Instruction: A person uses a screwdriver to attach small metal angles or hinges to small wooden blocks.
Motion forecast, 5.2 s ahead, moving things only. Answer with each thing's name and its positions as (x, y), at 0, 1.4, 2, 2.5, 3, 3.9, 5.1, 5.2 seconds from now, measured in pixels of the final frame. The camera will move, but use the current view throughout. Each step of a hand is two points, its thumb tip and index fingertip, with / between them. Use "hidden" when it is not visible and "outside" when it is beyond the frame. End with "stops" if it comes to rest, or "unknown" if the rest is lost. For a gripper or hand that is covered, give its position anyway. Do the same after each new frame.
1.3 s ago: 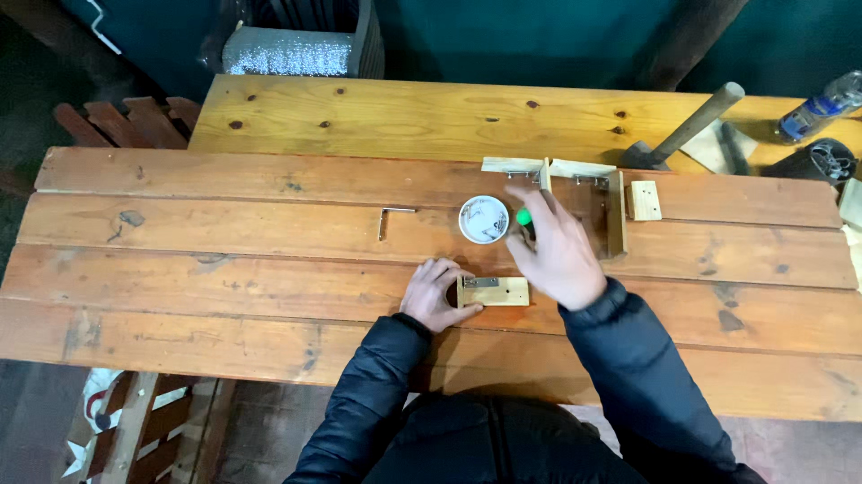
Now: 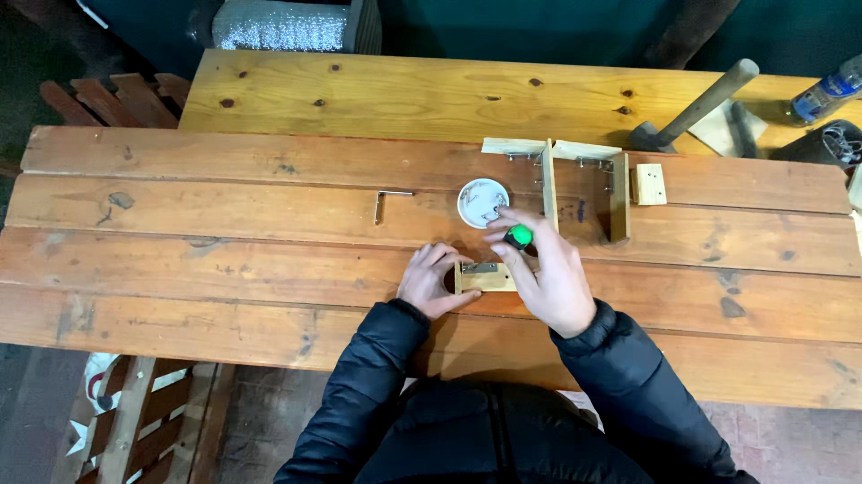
green-handled screwdriver: (516, 241) (485, 264) (491, 259) (530, 242) (539, 287) (537, 290) (687, 257) (707, 246)
longer wooden block: (490, 278) (498, 279) (495, 278) (494, 276) (479, 277) (489, 282) (658, 216) (685, 211)
short wooden block: (458, 277) (457, 279) (458, 280) (456, 280) (457, 278) (441, 269) (423, 250) (428, 250)
metal angle bracket: (477, 268) (468, 268) (470, 269) (476, 267) (469, 268) (472, 267) (446, 271) (449, 272)
left hand: (478, 294)/(471, 265) (474, 296)/(470, 266) (476, 292)/(470, 266) (476, 294)/(471, 266) (472, 296)/(459, 268) (463, 268)/(462, 253) (441, 261)/(435, 251) (444, 261)/(439, 252)
right hand: (498, 243)/(500, 212) (480, 271)/(478, 255) (483, 266)/(482, 247) (529, 249)/(508, 225) (485, 276)/(488, 267) (502, 300)/(505, 267) (644, 251)/(684, 244) (666, 243)/(704, 230)

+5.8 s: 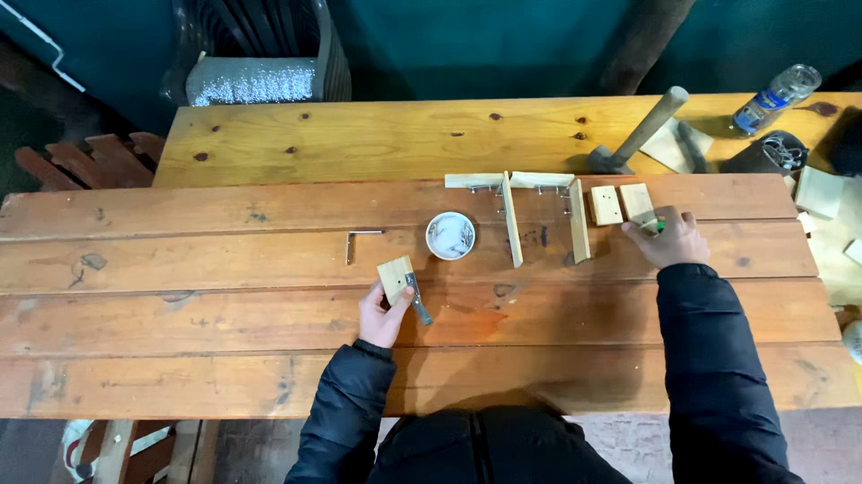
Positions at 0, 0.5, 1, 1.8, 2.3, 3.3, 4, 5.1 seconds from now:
green-handled screwdriver: (659, 226) (570, 273) (545, 325) (523, 291) (502, 293) (469, 296) (472, 299) (517, 275)
short wooden block: (396, 280) (429, 292) (468, 311) (468, 297) stops
metal angle bracket: (418, 297) (431, 310) (461, 324) (457, 308) stops
left hand: (410, 288)/(406, 279) (432, 306)/(432, 287) (435, 291)/(448, 292) (460, 312)/(455, 303) stops
right hand: (623, 227)/(658, 218) (546, 270)/(548, 256) (484, 336)/(486, 300) (512, 297)/(509, 261) (491, 293)/(500, 276) (461, 301)/(468, 292) (477, 295)/(474, 287) (520, 281)/(498, 255)

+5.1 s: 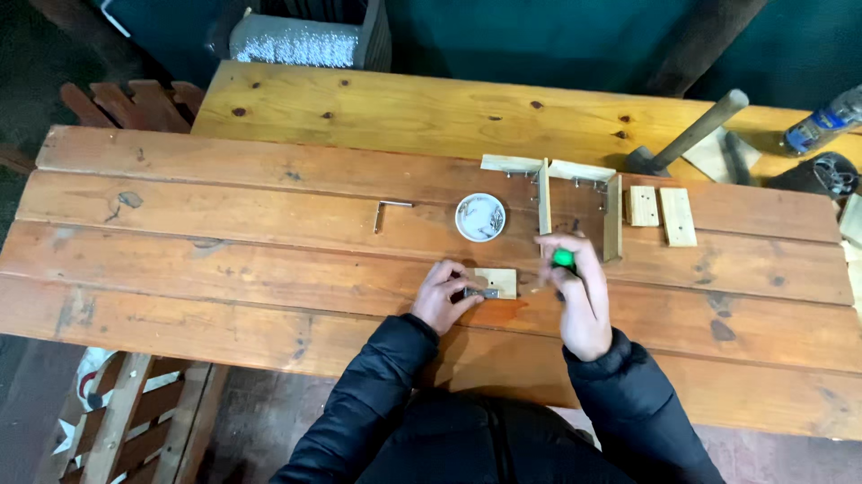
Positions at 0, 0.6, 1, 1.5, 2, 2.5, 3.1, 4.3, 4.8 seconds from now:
green-handled screwdriver: (558, 262) (544, 308) (535, 247) (524, 250) (511, 269) (498, 284) (489, 284) (487, 289) (489, 292)
short wooden block: (496, 282) (483, 280) (495, 282) (495, 281) (487, 281) stops
right hand: (560, 269)/(541, 240) (499, 298)/(502, 289) (499, 231)/(496, 222) (516, 255)/(504, 213) (500, 271)/(497, 247) (483, 290)/(481, 263) (481, 289)/(473, 274) (489, 285)/(475, 282) (488, 294)/(468, 285)

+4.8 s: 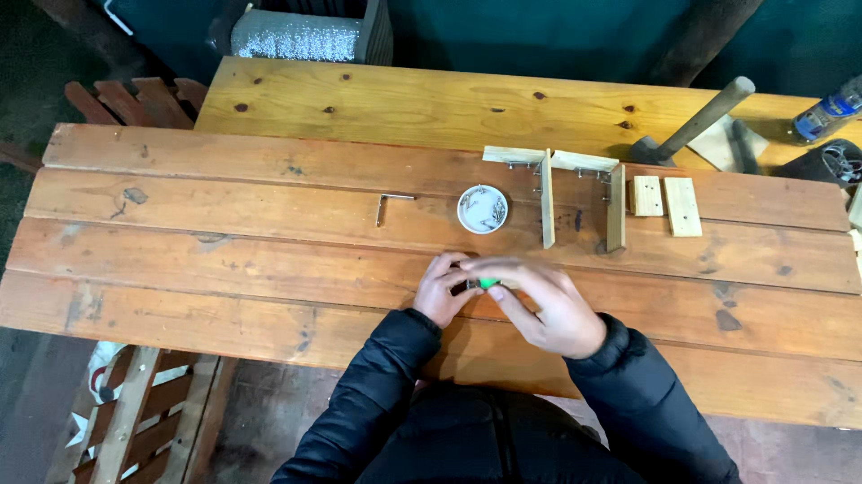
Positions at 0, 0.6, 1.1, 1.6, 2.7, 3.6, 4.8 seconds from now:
green-handled screwdriver: (486, 282) (488, 290) (483, 284) (480, 284) (532, 242) (547, 304) (735, 239)
short wooden block: (481, 273) (492, 271) (483, 268) (485, 274) (494, 274) (488, 273) (717, 204)
metal angle bracket: (473, 284) (473, 287) (471, 286) (470, 286) (484, 283) (407, 246) (395, 208)
left hand: (484, 287)/(475, 278) (480, 289)/(471, 281) (480, 287)/(472, 280) (480, 288)/(471, 278) (481, 290)/(468, 278) (402, 232)/(405, 227) (435, 239)/(437, 234)
right hand: (485, 284)/(464, 275) (483, 295)/(470, 282) (476, 296)/(469, 273) (483, 289)/(463, 271) (493, 227)/(489, 218) (505, 301)/(502, 284) (701, 231)/(722, 219)

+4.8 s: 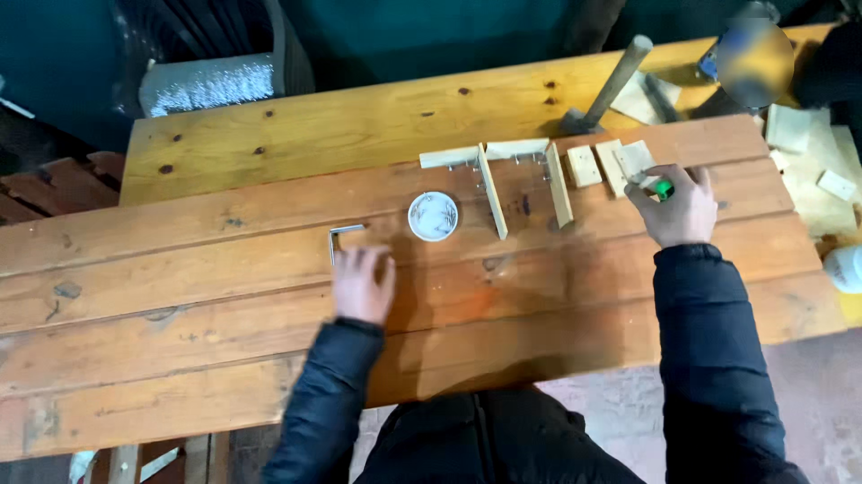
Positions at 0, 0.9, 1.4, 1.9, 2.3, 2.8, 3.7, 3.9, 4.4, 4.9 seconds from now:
green-handled screwdriver: (664, 190) (534, 140) (487, 135) (498, 165) (484, 252) (535, 283) (539, 274) (516, 257) (519, 266) (508, 265)
L-shaped pair of wooden blocks with bracket: (485, 176) (485, 176) (490, 186) (484, 227) (496, 301) (457, 281) (464, 282) stops
left hand: (387, 258)/(388, 253) (431, 294)/(426, 281) (435, 295)/(428, 287) (432, 297)/(431, 288) (474, 293)/(461, 260) (441, 289)/(422, 258) (454, 303)/(430, 271) (459, 300)/(431, 268) stops
right hand: (633, 189)/(648, 174) (495, 151)/(496, 136) (463, 162)/(460, 152) (462, 189)/(464, 180) (458, 289)/(439, 267) (485, 310)/(480, 278) (496, 299)/(491, 267) (513, 270)/(491, 235) (500, 275)/(496, 248) (489, 275)/(488, 258)

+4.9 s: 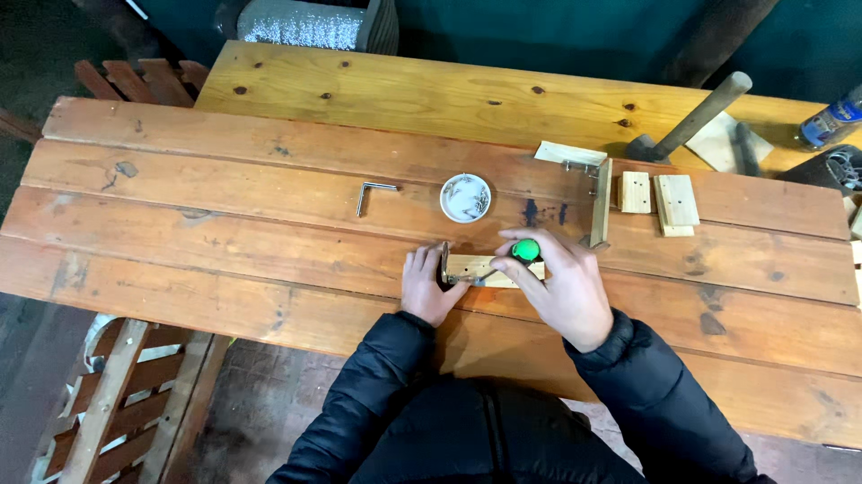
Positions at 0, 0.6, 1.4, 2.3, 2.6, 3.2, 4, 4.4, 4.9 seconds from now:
green-handled screwdriver: (519, 254) (496, 259) (500, 259) (506, 260) (503, 267) (529, 282) (524, 284) (522, 212) (490, 225)
right hand: (496, 258)/(501, 241) (467, 262)/(492, 238) (484, 265)/(484, 242) (503, 259)/(502, 240) (513, 268)/(495, 249) (474, 277)/(480, 269) (482, 280)/(484, 272) (481, 201)/(480, 190) (477, 234)/(472, 206)

